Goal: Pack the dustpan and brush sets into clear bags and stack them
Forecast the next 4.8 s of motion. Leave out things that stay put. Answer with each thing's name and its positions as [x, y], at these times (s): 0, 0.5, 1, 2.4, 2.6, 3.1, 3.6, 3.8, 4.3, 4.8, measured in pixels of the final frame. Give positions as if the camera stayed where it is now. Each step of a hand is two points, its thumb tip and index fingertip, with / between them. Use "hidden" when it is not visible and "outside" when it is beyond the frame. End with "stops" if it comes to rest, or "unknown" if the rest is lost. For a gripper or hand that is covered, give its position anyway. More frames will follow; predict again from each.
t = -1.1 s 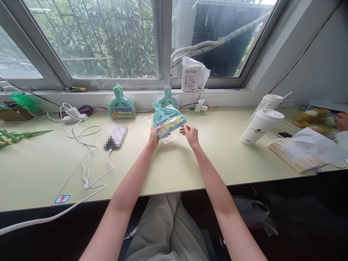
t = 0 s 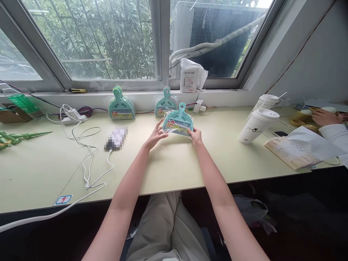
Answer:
bagged teal dustpan and brush set: [178, 122] [173, 120] [165, 111] [166, 107] stops
left hand: [169, 135]/[165, 121] [159, 127]/[155, 121] [154, 120]/[154, 114] [157, 107]/[156, 104] [156, 106]/[156, 104] [156, 107]/[154, 109] [157, 108]/[156, 109] [157, 108]/[156, 109] [157, 109]/[153, 106] [160, 110]/[158, 105]
right hand: [186, 129]/[187, 127] [182, 128]/[185, 125] [175, 117]/[173, 114] [175, 108]/[177, 104] [176, 107]/[176, 104] [177, 107]/[178, 107] [178, 108]/[178, 110] [178, 107]/[178, 110] [178, 107]/[181, 107] [174, 109]/[178, 103]

